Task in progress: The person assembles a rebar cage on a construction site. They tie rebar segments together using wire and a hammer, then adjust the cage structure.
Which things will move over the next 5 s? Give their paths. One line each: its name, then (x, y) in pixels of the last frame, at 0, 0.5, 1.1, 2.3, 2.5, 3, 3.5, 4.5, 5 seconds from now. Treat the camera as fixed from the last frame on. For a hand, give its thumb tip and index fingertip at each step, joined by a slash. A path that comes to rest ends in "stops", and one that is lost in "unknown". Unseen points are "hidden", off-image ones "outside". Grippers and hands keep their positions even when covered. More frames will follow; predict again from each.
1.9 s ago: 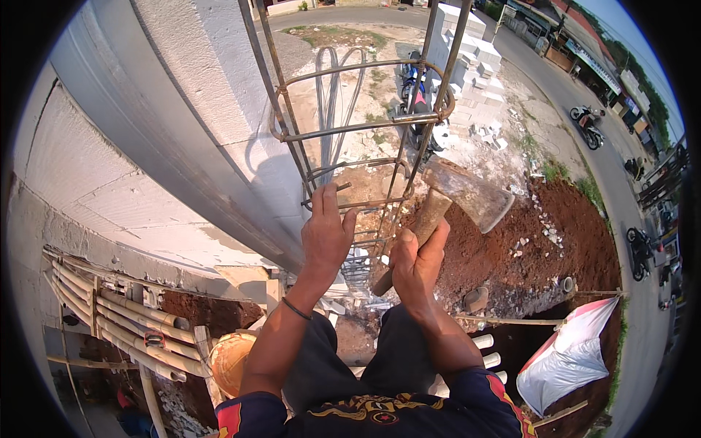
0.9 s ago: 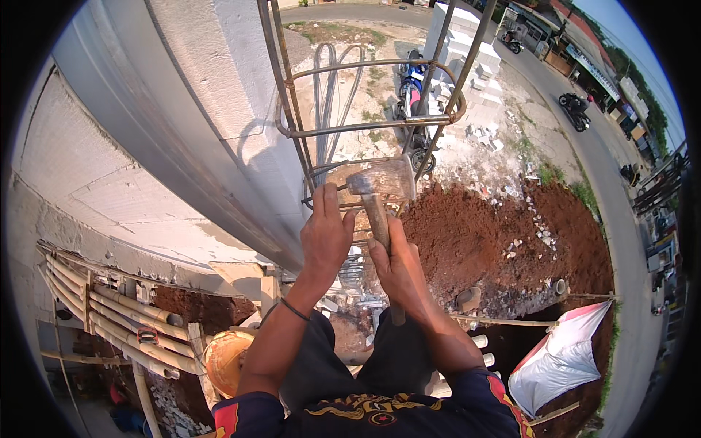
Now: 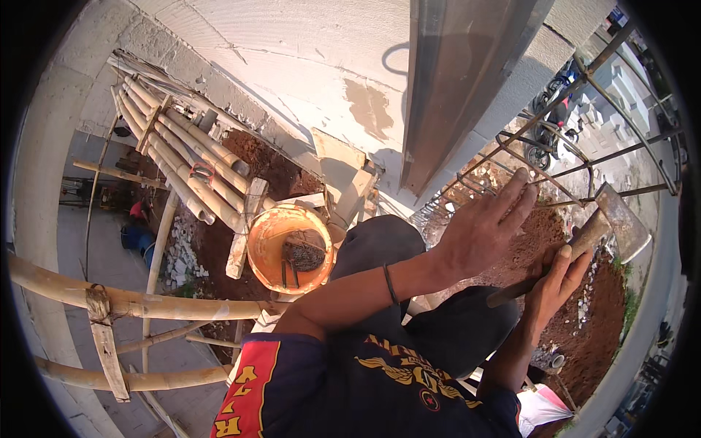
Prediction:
hatchet with a rusty head: (586, 238) (548, 256) (553, 269) (355, 239) (327, 235) (317, 261) stops
long black-handled pincers: (289, 272) (289, 272) hidden (295, 282) (284, 284) (291, 277) (332, 191) (413, 249) (348, 321)
left hand: (511, 229)/(528, 185) (301, 261)/(306, 254) (294, 261)/(295, 257) (301, 264)/(291, 255) (291, 266)/(281, 260) (287, 245)/(285, 247) (304, 237)/(306, 233) (287, 248)/(293, 237) (305, 221)/(303, 220)
right hand: (567, 250)/(573, 235) (527, 266)/(535, 242) (535, 275)/(545, 253) (357, 246)/(347, 236) (313, 250)/(314, 248) (309, 281)/(313, 274) (339, 239)/(336, 222) (401, 293)/(404, 264) (373, 329)/(372, 309)

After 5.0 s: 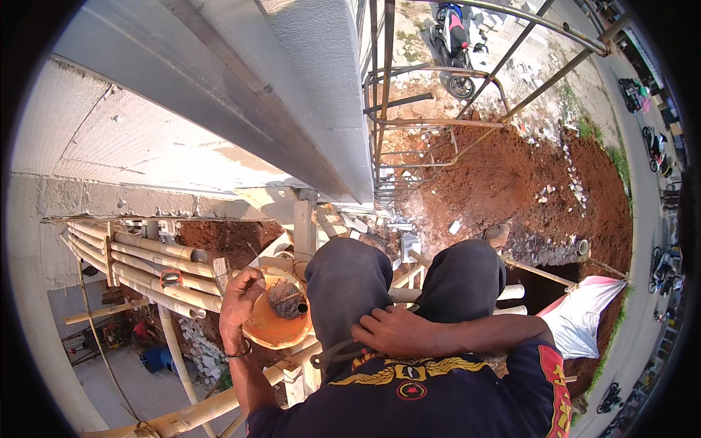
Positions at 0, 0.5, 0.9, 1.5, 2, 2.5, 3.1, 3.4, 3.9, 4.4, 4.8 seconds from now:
long black-handled pincers: (344, 351) (367, 346) (388, 340) stops
piece of thin tie wire: (255, 256) (380, 198) (409, 197) (411, 182) (403, 128) (380, 119) (376, 118) (377, 120) stops
left hand: (264, 282)/(262, 283) (373, 219)/(374, 223) (401, 187)/(403, 194) (394, 166)/(381, 157) (372, 152)/(356, 135) (364, 133)/(363, 140) (385, 128)/(384, 136) (389, 135)/(395, 139) (371, 147)/(375, 138) (394, 119)/(389, 124) (396, 131)/(372, 127)
right hand: (373, 344)/(361, 329) (379, 351)/(368, 338) (424, 232)/(435, 203) (436, 201)/(445, 198) (449, 114)/(456, 119) (422, 115)/(422, 109) (392, 143)/(382, 126) (396, 146)/(387, 136) (399, 133)/(402, 134) (387, 151)/(391, 140) (387, 297)/(396, 279)

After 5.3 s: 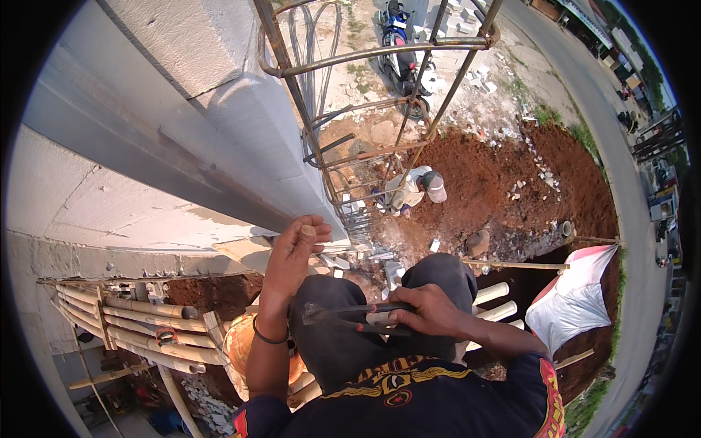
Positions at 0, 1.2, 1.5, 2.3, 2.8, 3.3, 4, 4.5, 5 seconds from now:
hatchet with a rusty head: hidden hidden hidden hidden hidden hidden (290, 343) (290, 343) (267, 355)
long black-handled pincers: (359, 316) (350, 217) (348, 214) (349, 234) (341, 233) (342, 236) (333, 283) hidden hidden
left hand: (309, 223)/(319, 220) (315, 188)/(324, 195) (315, 188)/(326, 196) (330, 196)/(355, 206) (336, 204)/(351, 208) (352, 202)/(344, 214) (349, 272)/(336, 275) (283, 359)/(264, 348) (285, 355)/(279, 346)
right hand: (390, 317)/(394, 302) (366, 265)/(365, 227) (359, 255)/(361, 238) (379, 254)/(338, 276) (361, 257)/(328, 278) (370, 260)/(331, 289) (353, 335)/(352, 326) (347, 347)/(333, 319) (362, 332)/(354, 309)

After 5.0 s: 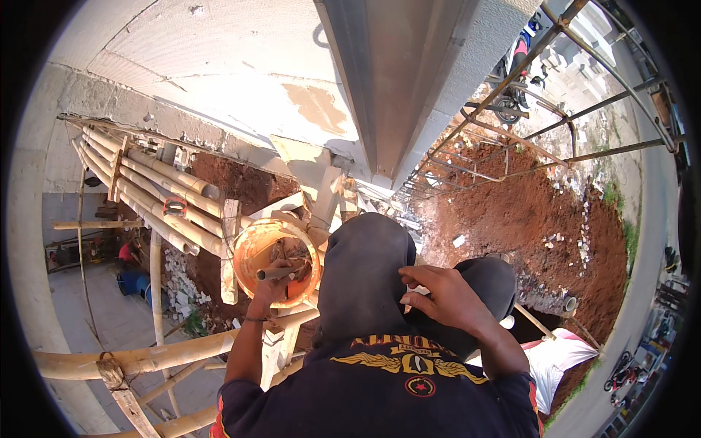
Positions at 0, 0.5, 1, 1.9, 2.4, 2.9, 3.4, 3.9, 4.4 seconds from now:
hatchet with a rusty head: (279, 273) (311, 288) (514, 315) hidden hidden hidden hidden hidden hidden
left hand: (292, 277)/(291, 266) (301, 305)/(305, 280) outside/(528, 437) unknown
right hand: (403, 300)/(405, 273) (416, 278)/(398, 261) (433, 418)/(444, 364) unknown

